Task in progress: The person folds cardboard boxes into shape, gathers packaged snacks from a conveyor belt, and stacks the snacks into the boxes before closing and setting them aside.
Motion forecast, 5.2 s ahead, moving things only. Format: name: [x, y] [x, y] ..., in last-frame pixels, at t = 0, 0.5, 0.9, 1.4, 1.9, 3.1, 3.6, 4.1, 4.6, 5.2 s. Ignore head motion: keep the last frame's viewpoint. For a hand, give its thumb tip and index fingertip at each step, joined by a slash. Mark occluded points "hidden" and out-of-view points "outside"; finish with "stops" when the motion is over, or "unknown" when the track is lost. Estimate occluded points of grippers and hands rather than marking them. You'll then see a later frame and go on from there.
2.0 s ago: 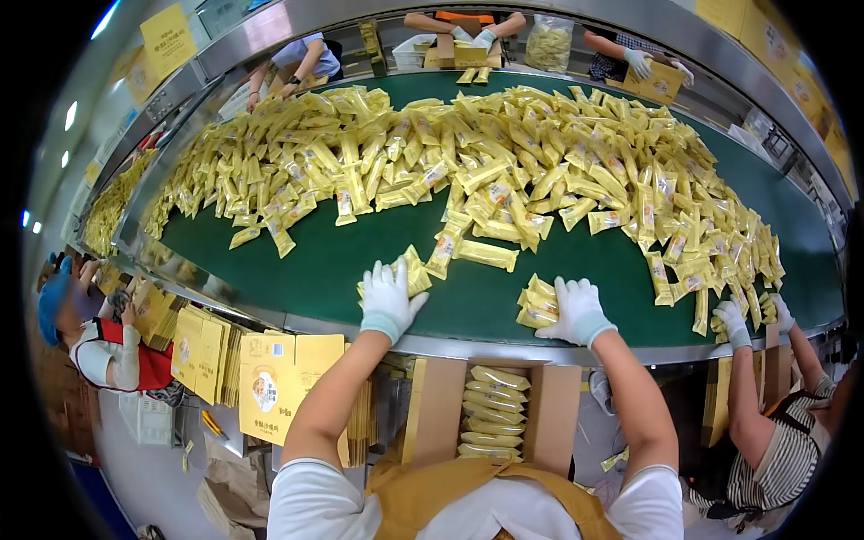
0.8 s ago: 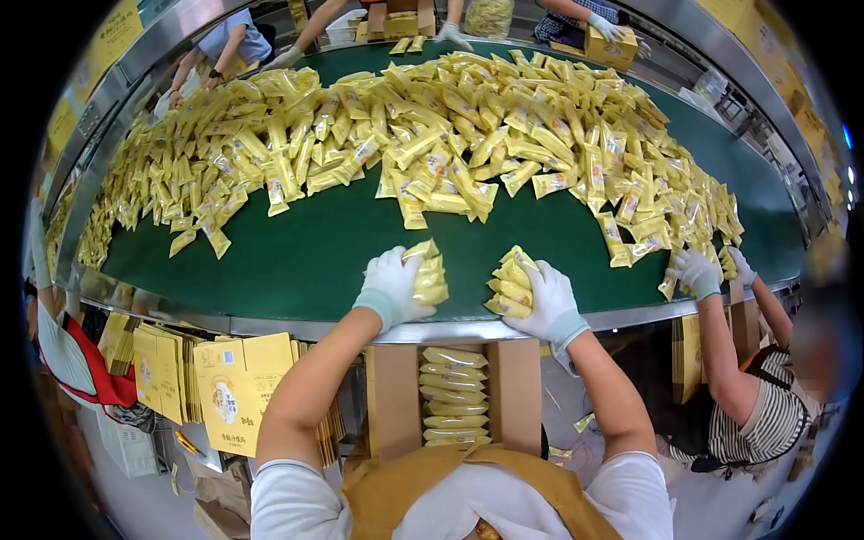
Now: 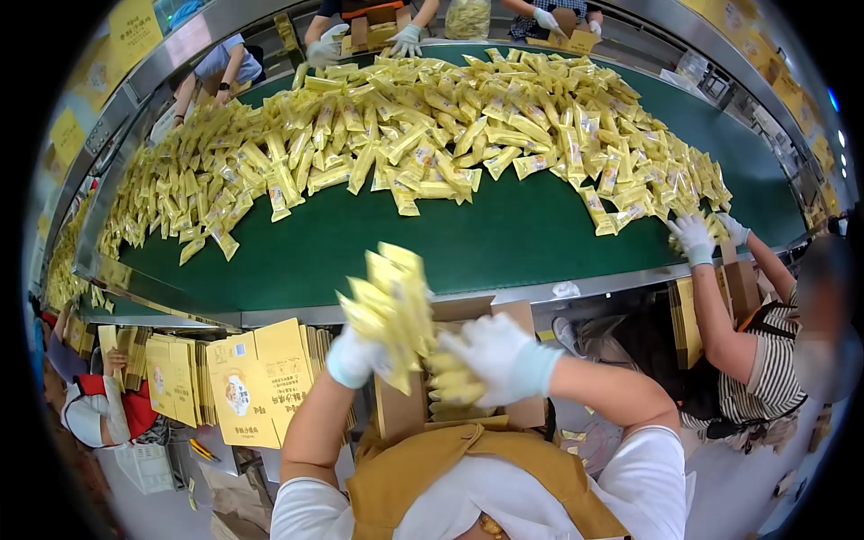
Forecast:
yellow cardboard box: [459, 367] [459, 367] [459, 367] [459, 367] [459, 367] [459, 367] [459, 367] [459, 367] [466, 388] [486, 276]
bunch of yellow snack packets: [390, 313] [470, 345] [463, 340] [454, 341] [454, 341] [454, 341] hidden hidden hidden hidden
bunch of yellow snack packets: [456, 379] [447, 410] [455, 404] [459, 394] [459, 394] [459, 394] hidden hidden hidden hidden
bunch of yellow snack packets: hidden hidden hidden hidden [387, 234] [402, 256] [470, 319] [473, 390] [468, 385] [468, 270]
bunch of yellow snack packets: hidden hidden hidden hidden [478, 259] [486, 256] [450, 402] [481, 417] [471, 426] [516, 253]
left hand: [381, 308]/[409, 279] [462, 359]/[469, 306] [446, 375]/[449, 344] [430, 197]/[414, 158] [385, 264]/[387, 221] [401, 275]/[395, 235] [457, 349]/[457, 284] [480, 428]/[478, 368] [428, 392]/[428, 348] [453, 335]/[424, 295]
right hand: [472, 393]/[450, 340] [468, 420]/[446, 387] [473, 388]/[466, 376] [429, 194]/[442, 162] [490, 270]/[481, 243] [502, 275]/[495, 240] [471, 416]/[450, 399] [501, 380]/[516, 373] [493, 336]/[487, 323] [557, 263]/[562, 272]

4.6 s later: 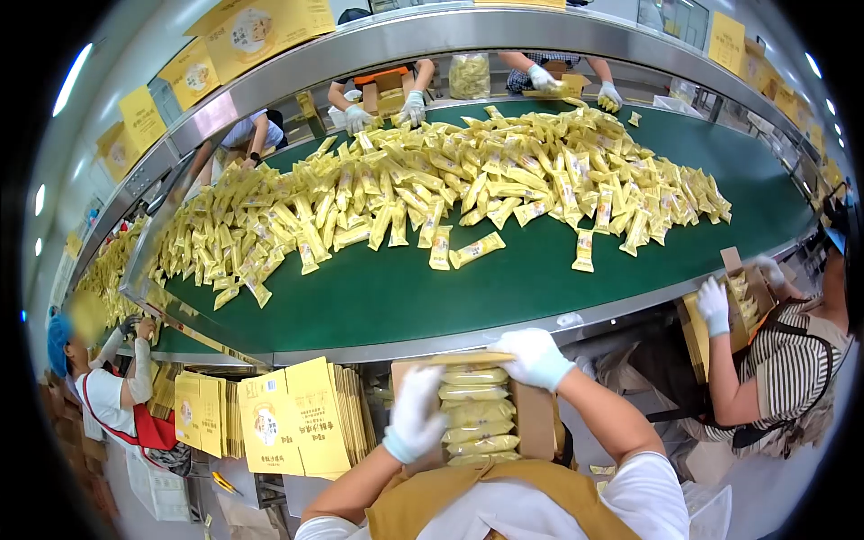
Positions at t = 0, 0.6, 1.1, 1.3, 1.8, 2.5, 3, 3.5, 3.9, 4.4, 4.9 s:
yellow cardboard box: [475, 409] [484, 306] outside [442, 1] [350, 16] [350, 16] [350, 16] [350, 16] hidden hidden hidden
yellow cardboard box: hidden [475, 411] [475, 411] [475, 411] [475, 411] [478, 406] [531, 387] [521, 381] [492, 395] [473, 389] [475, 397]
bunch of yellow snack packets: [477, 405] [473, 306] hidden hidden hidden hidden hidden hidden hidden hidden hidden
bunch of yellow snack packets: [482, 444] [515, 288] hidden hidden hidden hidden hidden hidden hidden hidden hidden
left hand: [439, 410]/[438, 370] [464, 365]/[437, 331] outside [400, 16]/[388, 2] [421, 403]/[407, 393] [373, 386]/[377, 364] [445, 467]/[479, 461] [436, 470]/[459, 452] [442, 441]/[424, 433] [467, 378]/[468, 344] [486, 440]/[486, 366]
right hand: [498, 362]/[493, 352] [548, 291]/[556, 300] outside outside [549, 317]/[541, 312] [562, 354]/[567, 341] [591, 351]/[593, 335] [545, 349]/[557, 335] [544, 369]/[552, 358] [518, 430]/[514, 380] [507, 391]/[523, 338]

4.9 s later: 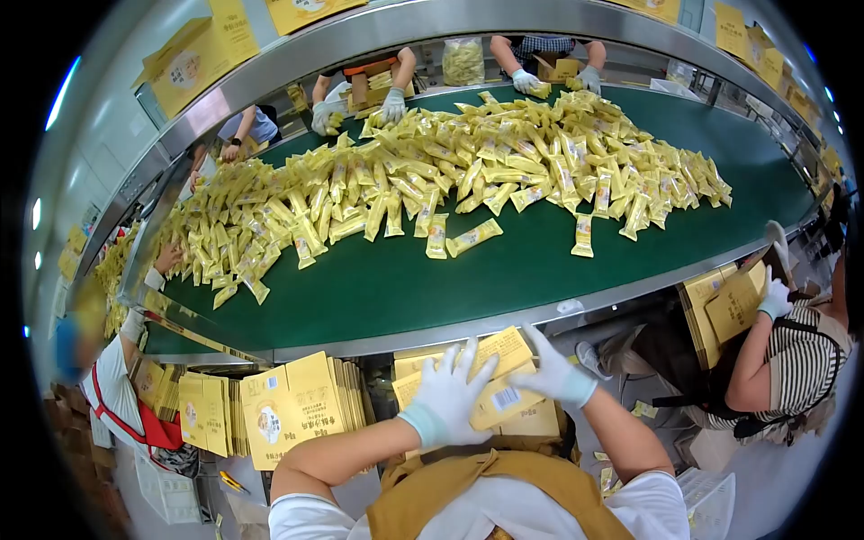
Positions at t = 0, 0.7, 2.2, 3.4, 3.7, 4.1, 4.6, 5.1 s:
yellow cardboard box: [475, 387] [487, 373] [479, 387] stops
bunch of yellow snack packets: hidden hidden hidden hidden hidden [504, 249] [521, 271] [549, 279]
left hand: [487, 432]/[485, 357] [435, 384]/[458, 376] [408, 189]/[391, 178] [483, 211]/[471, 182] [454, 240]/[456, 214] [402, 271]/[403, 256] [417, 298]/[414, 271] [412, 317]/[406, 298]
right hand: [507, 382]/[522, 327] [534, 380]/[551, 325] [637, 185]/[639, 187] [524, 197]/[539, 181] [468, 228]/[480, 202] [504, 255]/[505, 233] [514, 287]/[528, 258] [561, 296]/[562, 269]

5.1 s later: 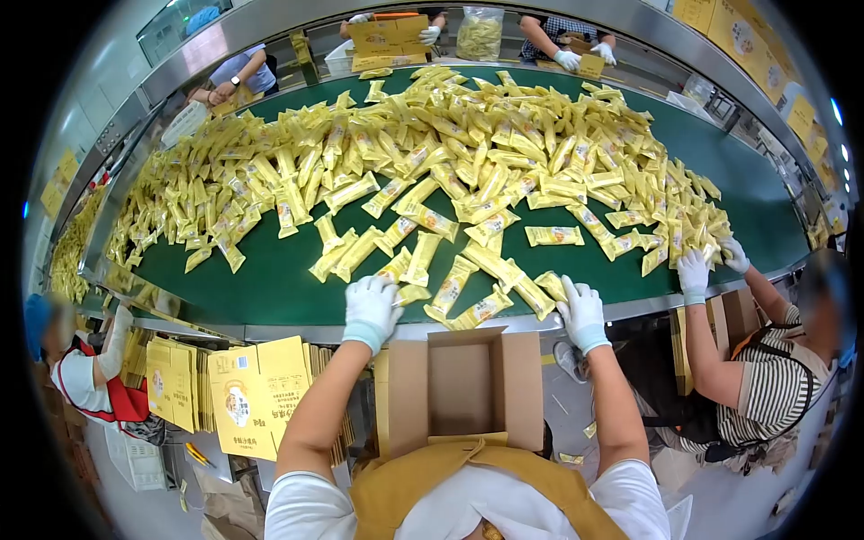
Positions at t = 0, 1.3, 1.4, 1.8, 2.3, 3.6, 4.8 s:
bunch of yellow snack packets: [401, 289] [431, 247] [431, 255] [427, 279] [362, 258] [411, 337] [461, 363]
bunch of yellow snack packets: [551, 286] [524, 272] [538, 270] [540, 281] [554, 244] [457, 400] [463, 411]
left hand: [400, 310]/[396, 288] [422, 259]/[421, 244] [416, 260]/[421, 245] [434, 303]/[414, 251] [381, 279]/[361, 252] [405, 319]/[441, 294] [417, 310]/[429, 308]
right hand: [560, 306]/[566, 278] [540, 285]/[544, 273] [557, 277]/[557, 264] [538, 310]/[563, 261] [543, 260]/[555, 230] [480, 421]/[456, 369] [514, 294]/[504, 289]

